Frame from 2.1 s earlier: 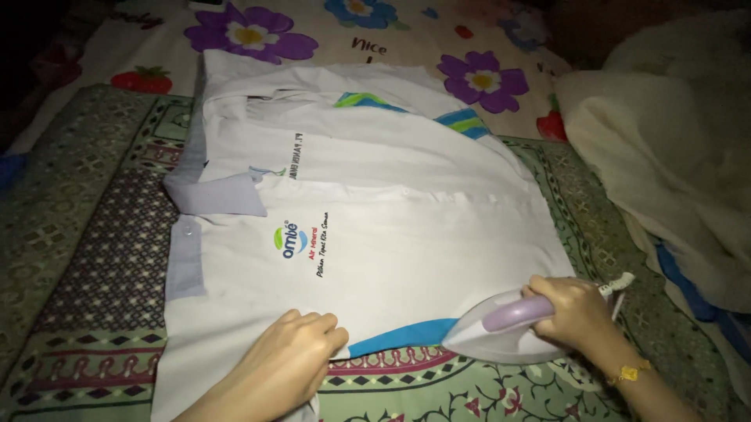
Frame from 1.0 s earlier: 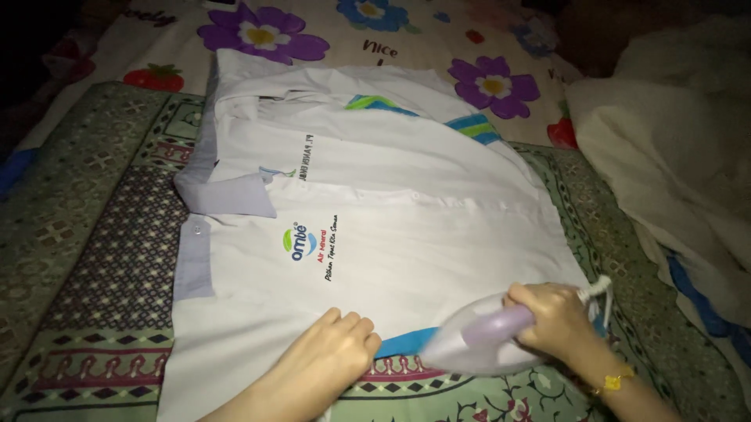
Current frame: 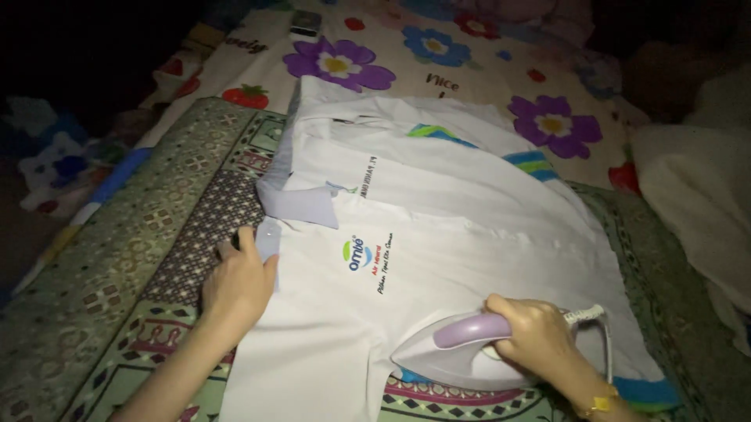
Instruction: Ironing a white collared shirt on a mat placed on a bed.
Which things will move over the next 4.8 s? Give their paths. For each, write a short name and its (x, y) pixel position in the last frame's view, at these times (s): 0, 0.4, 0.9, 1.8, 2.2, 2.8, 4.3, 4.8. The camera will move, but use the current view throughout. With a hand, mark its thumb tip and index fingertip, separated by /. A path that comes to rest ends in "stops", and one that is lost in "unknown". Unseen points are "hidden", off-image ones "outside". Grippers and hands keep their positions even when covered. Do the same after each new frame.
white and purple iron: (469, 349) (445, 328) (431, 278) (356, 282) (352, 250) (350, 260) (362, 246) (371, 286)
white collared shirt: (417, 243) (411, 238) (412, 240) (410, 235) (407, 235) (403, 230) stops
left hand: (279, 261)/(250, 239) (258, 262)/(238, 246) (256, 265)/(233, 253) (266, 296)/(244, 279) (261, 297)/(241, 284) (261, 287)/(240, 278) (270, 288)/(244, 298) (255, 304)/(246, 305)
right hand: (497, 328)/(488, 310) (467, 303)/(465, 288) (442, 250)/(440, 238) (373, 262)/(369, 248) (374, 224)/(370, 213) (366, 225)/(360, 216) (383, 220)/(378, 212) (387, 261)/(378, 249)

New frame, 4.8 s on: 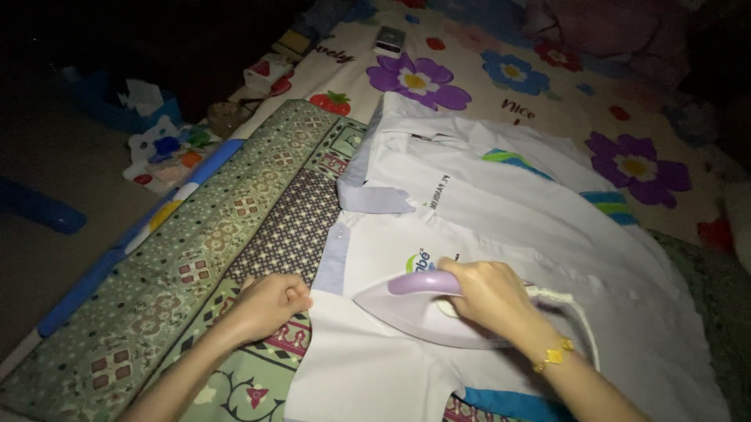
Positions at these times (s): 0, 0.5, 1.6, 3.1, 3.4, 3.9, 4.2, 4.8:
white and purple iron: (428, 307) (425, 301) (403, 249) (409, 295) (409, 264) (396, 248) (397, 245) (416, 249)
white collared shirt: (475, 259) (475, 259) (475, 259) (475, 259) (475, 259) (475, 259) (466, 241) (467, 247)
left hand: (309, 303)/(300, 302) (309, 298)/(301, 298) (307, 302)/(297, 303) (324, 252)/(315, 255) (326, 226)/(321, 231) (335, 192)/(337, 180) (348, 185)/(353, 181) (326, 236)/(332, 225)
right hand: (448, 285)/(440, 271) (442, 279)/(435, 269) (429, 224)/(425, 213) (430, 271)/(422, 262) (436, 242)/(435, 237) (425, 226)/(419, 213) (423, 226)/(422, 212) (442, 224)/(440, 216)

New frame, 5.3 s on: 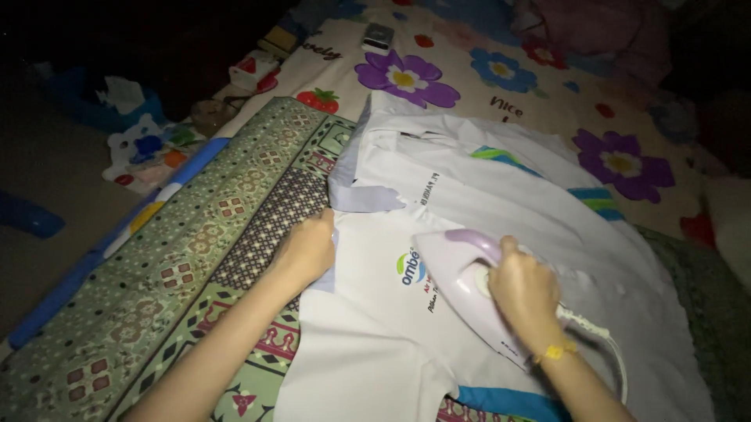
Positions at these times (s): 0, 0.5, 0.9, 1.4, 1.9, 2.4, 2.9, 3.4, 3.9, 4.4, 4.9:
white and purple iron: (475, 287) (473, 309) (418, 271) (438, 250) (472, 275) (447, 257) (470, 332) (495, 334) (532, 337) (611, 404) (503, 355)
left hand: (322, 235)/(325, 220) (366, 202)/(372, 195) (370, 189)/(363, 192) (364, 209)/(360, 212) (371, 221)/(369, 217) (361, 283)/(352, 247) (361, 278)/(355, 238) (361, 283)/(355, 241) (364, 288)/(359, 245) (383, 293)/(382, 249) (371, 251)/(365, 230)
right hand: (502, 267)/(501, 255) (495, 289)/(497, 274) (443, 249)/(444, 237) (458, 227)/(458, 218) (495, 248)/(496, 235) (461, 233)/(461, 217) (500, 304)/(492, 289) (513, 310)/(506, 297) (557, 314)/(548, 298) (636, 392)/(614, 373) (530, 340)/(532, 323)

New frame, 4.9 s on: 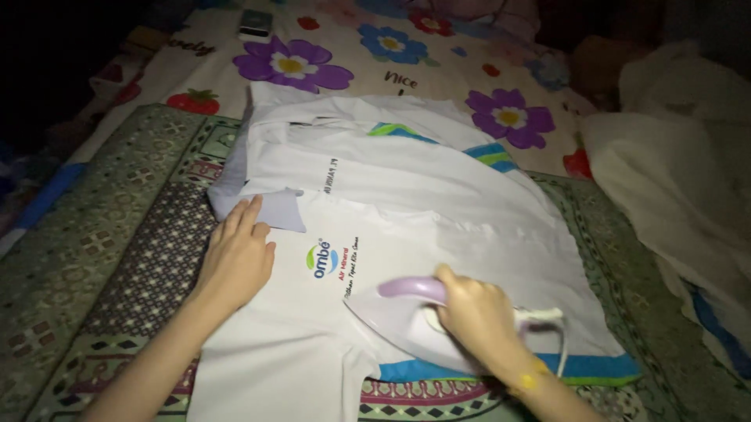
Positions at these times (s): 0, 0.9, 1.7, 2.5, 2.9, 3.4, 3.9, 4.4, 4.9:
white and purple iron: (420, 320) (394, 314) (424, 315) (444, 263) (430, 245) (495, 290) (484, 271) (496, 280) (521, 298)
left hand: (273, 248)/(262, 228) (259, 252)/(247, 226) (277, 244)/(272, 227) (354, 241)/(349, 222) (326, 274)/(322, 246) (358, 255)/(353, 242) (391, 238)/(391, 220) (390, 236)/(388, 215) (425, 267)/(427, 241)
right hand: (442, 300)/(441, 283) (380, 318)/(398, 285) (409, 296)/(429, 276) (424, 232)/(451, 229) (418, 211)/(446, 212) (483, 259)/(512, 258) (472, 237)/(501, 235) (485, 244)/(514, 243) (508, 262)/(538, 262)

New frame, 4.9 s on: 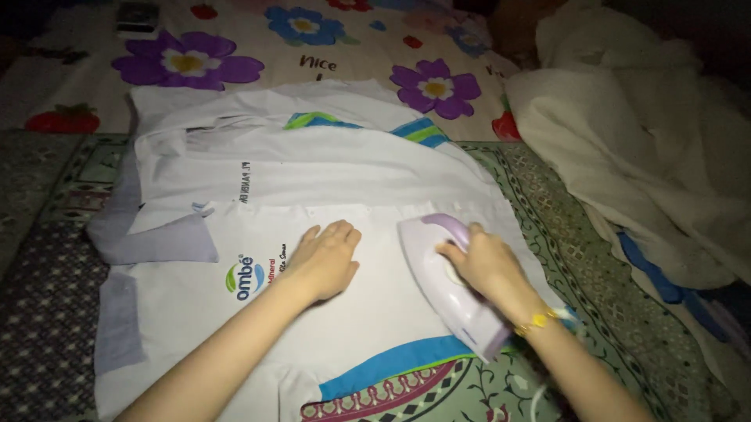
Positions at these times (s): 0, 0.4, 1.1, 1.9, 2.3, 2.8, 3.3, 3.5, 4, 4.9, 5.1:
white and purple iron: (455, 279) (470, 238) (469, 238) (494, 272) (519, 251) (509, 245) (568, 260) (584, 268) (490, 296) (661, 318) (674, 325)
left hand: (355, 267)/(354, 238) (370, 296)/(373, 262) (372, 287)/(374, 247) (370, 290)/(373, 251) (373, 286)/(373, 245) (358, 289)/(352, 248) (357, 296)/(353, 248) (356, 298)/(350, 249) (343, 304)/(338, 253) (412, 289)/(400, 277) (425, 283)/(432, 259)
right hand: (437, 245)/(467, 238) (458, 206)/(490, 204) (453, 209)/(481, 207) (481, 235)/(512, 232) (508, 215)/(540, 221) (498, 214)/(526, 214) (559, 223)/(583, 235) (570, 228)/(599, 233) (475, 283)/(494, 259) (639, 283)/(690, 284) (568, 292)/(587, 269)

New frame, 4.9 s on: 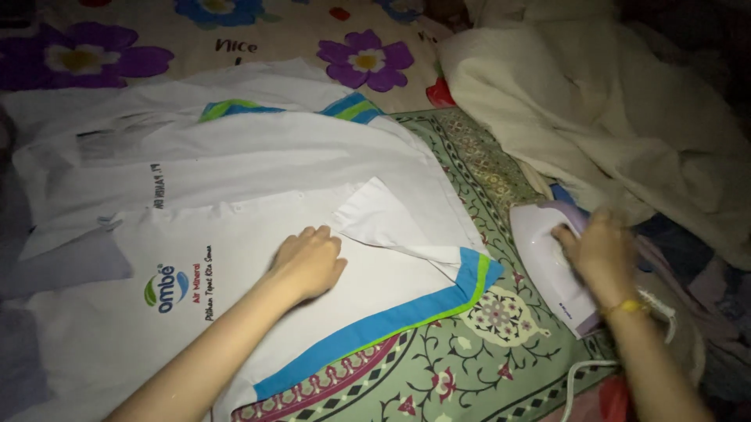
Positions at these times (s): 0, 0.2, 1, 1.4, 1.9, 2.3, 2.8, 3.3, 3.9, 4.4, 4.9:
white and purple iron: (563, 260) (571, 264) (550, 259) (560, 270) (560, 270) (556, 268) (482, 227) (407, 257) (443, 250) (383, 227) (291, 219)
left hand: (341, 265)/(331, 254) (355, 257)/(362, 234) (423, 215)/(428, 191) (421, 190)/(419, 186) (464, 221)/(454, 205) (483, 295)/(488, 284) (313, 301)/(308, 281) (271, 348)/(243, 255) (301, 289)/(283, 229) (217, 217)/(206, 180) (116, 233)/(114, 222)
right hand: (546, 232)/(587, 228) (486, 248)/(501, 225) (545, 235)/(567, 225) (559, 259)/(595, 257) (553, 242)/(568, 260) (553, 245)/(569, 255) (491, 206)/(495, 195) (425, 232)/(428, 225) (455, 234)/(451, 217) (393, 208)/(391, 198) (305, 198)/(301, 191)

